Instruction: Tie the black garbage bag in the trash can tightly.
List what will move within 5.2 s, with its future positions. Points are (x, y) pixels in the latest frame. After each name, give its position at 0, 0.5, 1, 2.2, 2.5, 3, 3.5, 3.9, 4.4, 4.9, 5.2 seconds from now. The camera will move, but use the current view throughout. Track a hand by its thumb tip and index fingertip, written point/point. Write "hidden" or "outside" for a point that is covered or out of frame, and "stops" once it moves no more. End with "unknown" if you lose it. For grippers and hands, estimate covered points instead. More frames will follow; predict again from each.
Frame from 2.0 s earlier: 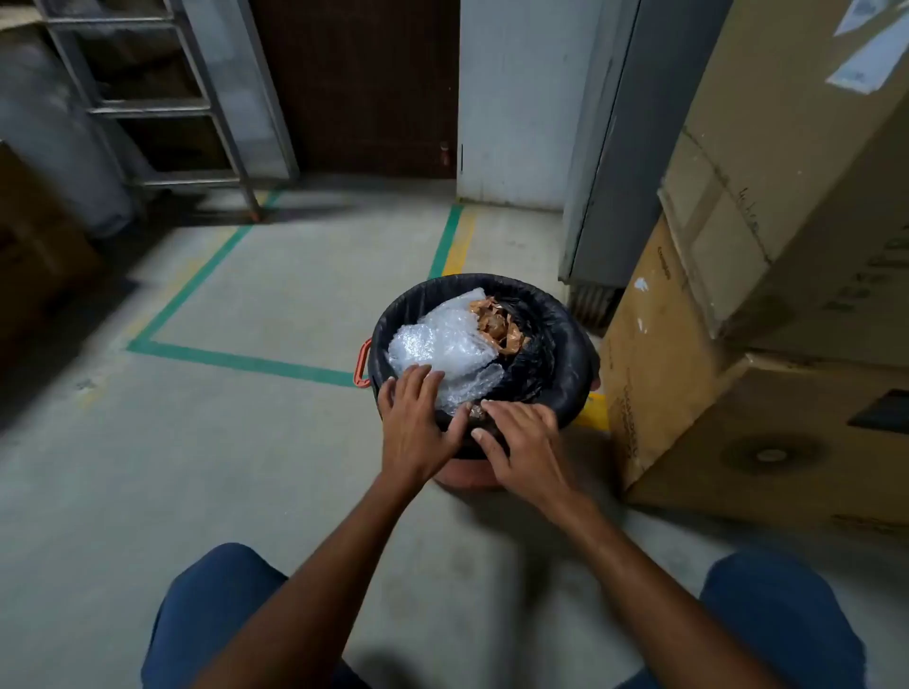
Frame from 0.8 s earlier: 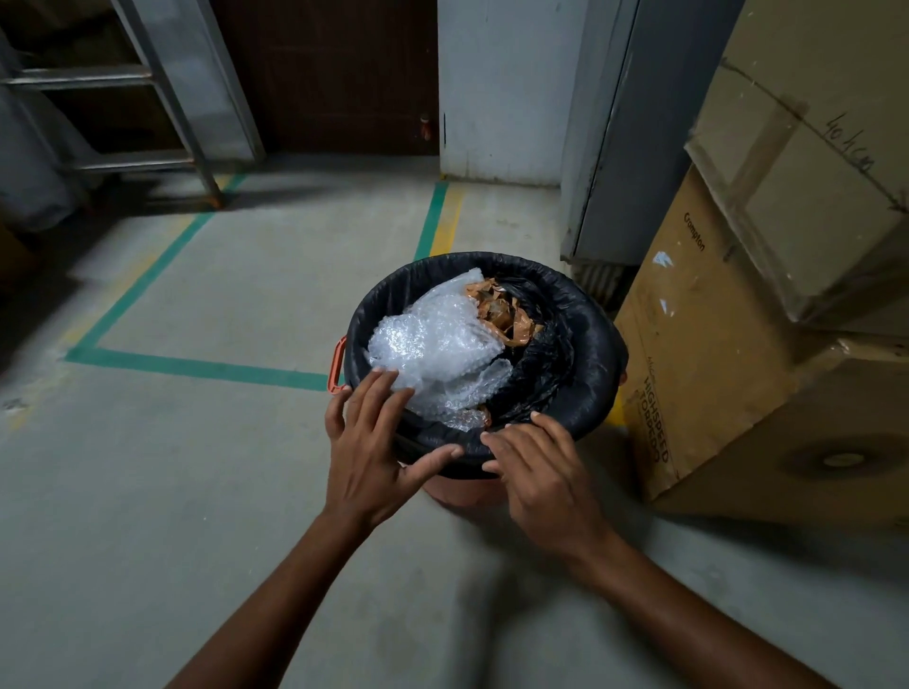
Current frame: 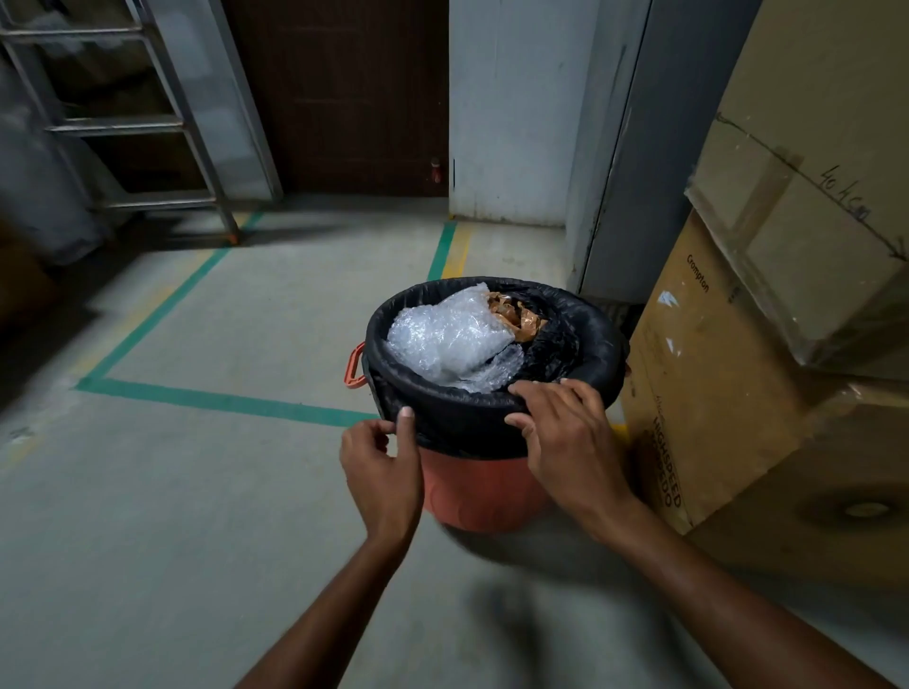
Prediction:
black garbage bag: (494, 365) (493, 359) (491, 341) (499, 357) (485, 392) (484, 393) (481, 388) (481, 390) (461, 390) (455, 394) (453, 392)
left hand: (402, 409)/(397, 432) (447, 419)/(449, 446) (447, 385)/(452, 398) (459, 428)/(476, 406) (403, 503)/(445, 471) (488, 477)/(480, 439) (522, 411)/(528, 398) (530, 439)/(529, 436) (503, 393)/(517, 377) (488, 390)/(512, 379) (504, 406)/(519, 402)
right hand: (519, 413)/(518, 388) (518, 404)/(513, 383) (507, 390)/(504, 374) (520, 380)/(523, 397) (471, 497)/(496, 483) (558, 430)/(531, 416) (575, 401)/(559, 385) (629, 371)/(608, 366) (560, 385)/(532, 369) (565, 363)/(543, 346) (467, 325)/(494, 332)

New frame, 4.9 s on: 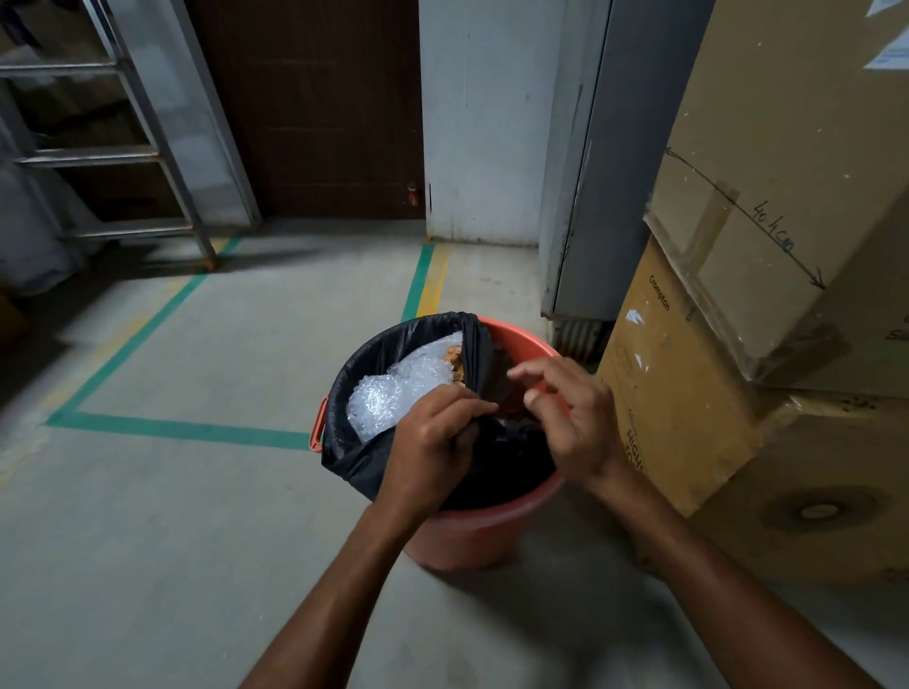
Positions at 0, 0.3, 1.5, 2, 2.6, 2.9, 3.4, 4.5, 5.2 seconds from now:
black garbage bag: (433, 419) (429, 416) (449, 427) (435, 429) (451, 432) (452, 430) (448, 428) (449, 422) (453, 430)
left hand: (463, 415)/(485, 404) (479, 429)/(493, 426) (487, 385)/(509, 365) (502, 411)/(499, 379) (396, 407)/(395, 401) (433, 393)/(444, 390) (481, 387)/(493, 388) (345, 336)/(349, 357) (520, 473)/(494, 371)
right hand: (533, 387)/(513, 372) (443, 351)/(469, 357) (515, 420)/(536, 355) (531, 404)/(509, 379) (527, 392)/(510, 378) (530, 391)/(507, 380) (482, 424)/(495, 396) (518, 415)/(503, 398) (491, 414)/(477, 408)

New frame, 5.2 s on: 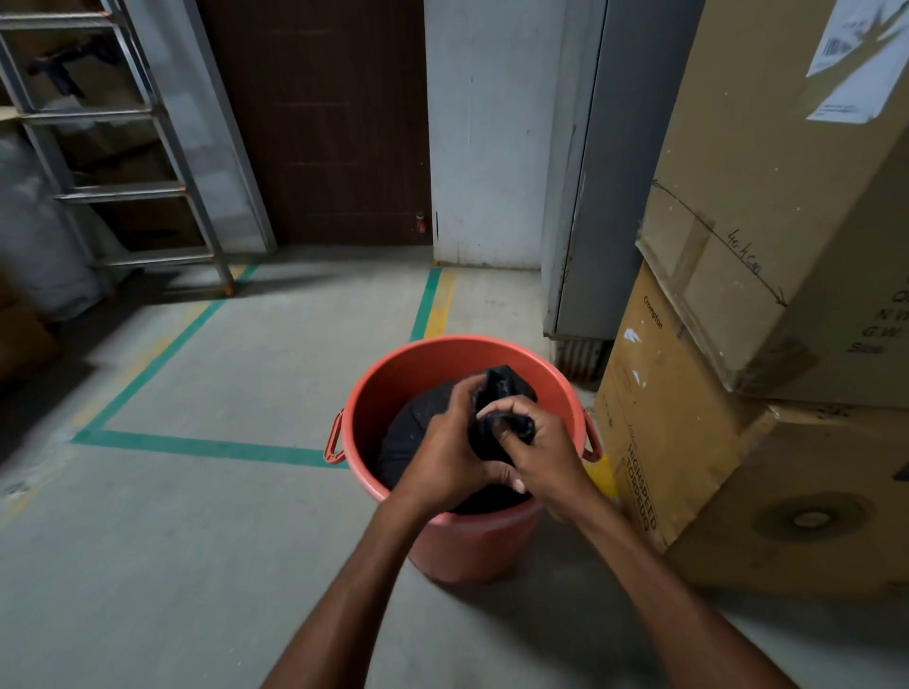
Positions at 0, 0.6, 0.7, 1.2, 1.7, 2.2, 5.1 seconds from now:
black garbage bag: (457, 438) (459, 444) (456, 446) (460, 448) (465, 443) (464, 439) (476, 474)
red plastic trash can: (464, 452) (464, 452) (464, 452) (464, 452) (464, 452) (464, 452) (498, 474)
left hand: (520, 477)/(495, 384) (473, 462)/(483, 464) (478, 461)/(484, 469) (476, 465)/(486, 452) (464, 445)/(477, 420) (466, 395)/(467, 367) (519, 448)/(527, 425)
right hand: (493, 424)/(479, 417) (464, 425)/(472, 407) (463, 432)/(466, 410) (491, 382)/(493, 395) (492, 372)/(494, 375) (470, 493)/(506, 387) unknown

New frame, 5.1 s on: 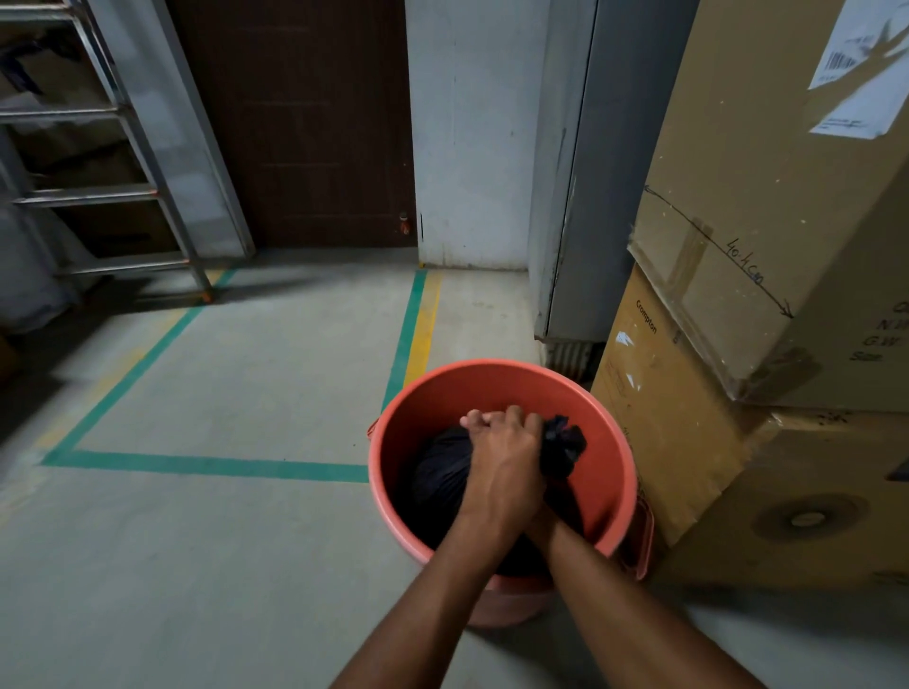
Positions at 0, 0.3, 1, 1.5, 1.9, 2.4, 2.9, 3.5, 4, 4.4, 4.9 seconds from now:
black garbage bag: (483, 490) (504, 486) (504, 477) (505, 443) (499, 423) (480, 414) (485, 410) (493, 444) (490, 442) (492, 445) (491, 450)
left hand: (527, 462)/(532, 438) (532, 512)/(490, 447) (537, 472)/(502, 408) (563, 492)/(494, 453) (552, 456)/(506, 404) (480, 406)/(476, 412) (530, 418)/(483, 389) (542, 473)/(544, 458) (528, 467)/(529, 457) (528, 478)/(539, 475) (509, 487)/(525, 473)

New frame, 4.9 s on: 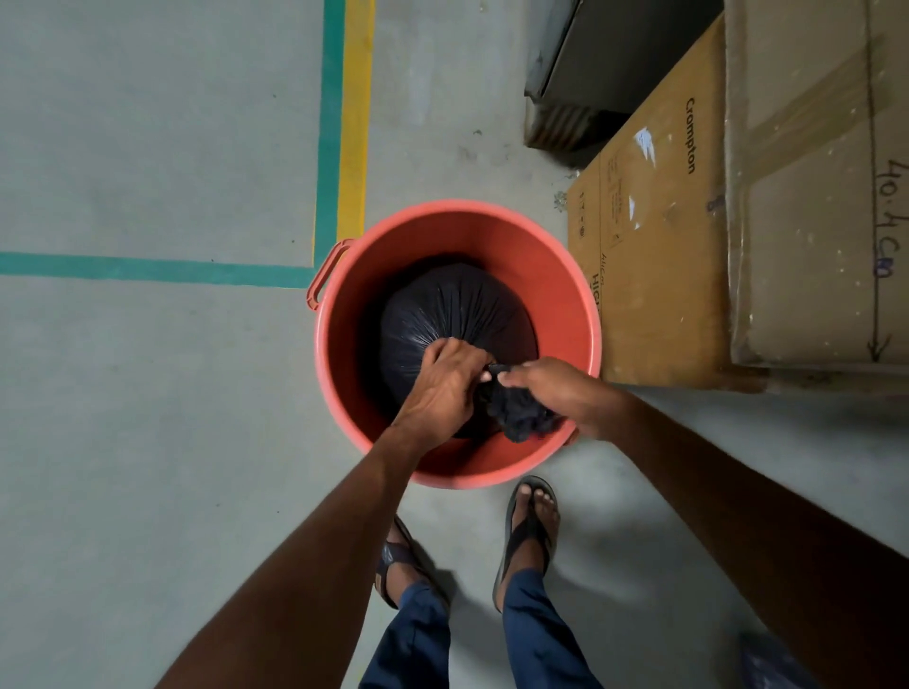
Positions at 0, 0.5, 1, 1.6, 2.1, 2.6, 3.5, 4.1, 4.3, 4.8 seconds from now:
left hand: (470, 383)/(488, 369) (468, 371)/(480, 371) (494, 378)/(503, 368) (493, 384)/(501, 376) (495, 364)/(495, 361) (490, 358)/(501, 368) (485, 368)/(478, 356) (489, 379)/(469, 383) (491, 376)/(474, 382) (478, 377)/(479, 362)
right hand: (499, 374)/(498, 391) (491, 365)/(501, 323) (517, 372)/(507, 376) (512, 386)/(520, 376) (543, 341)/(531, 347) (502, 391)/(509, 398) (484, 349)/(485, 348) (481, 356)/(485, 354) (483, 354)/(486, 354) (489, 355)/(489, 355)

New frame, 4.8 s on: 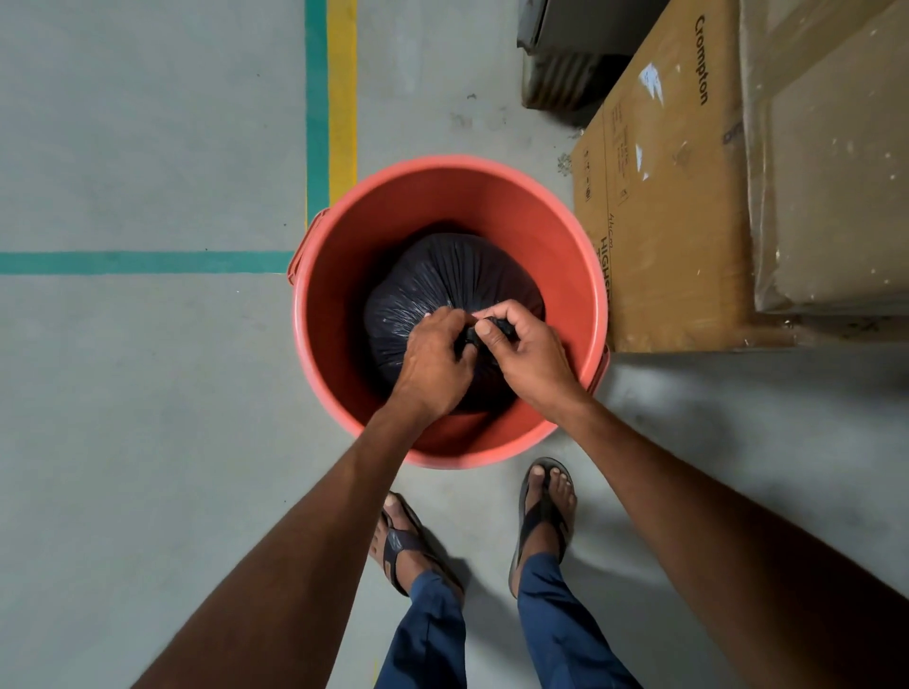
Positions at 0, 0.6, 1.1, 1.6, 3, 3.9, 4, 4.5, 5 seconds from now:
left hand: (470, 348)/(470, 332) (476, 356)/(472, 345) (475, 357)/(472, 343) (471, 364)/(470, 338) (476, 344)/(473, 343) (464, 336)/(469, 335) (461, 335)/(462, 335) (451, 334)/(460, 326) (450, 375)/(427, 317)
right hand: (479, 323)/(480, 323) (474, 335)/(478, 332) (482, 345)/(487, 336) (483, 342)/(480, 343) (485, 340)/(476, 342) (476, 336)/(474, 331) (483, 337)/(480, 335) (482, 339)/(486, 334) (497, 369)/(499, 320)

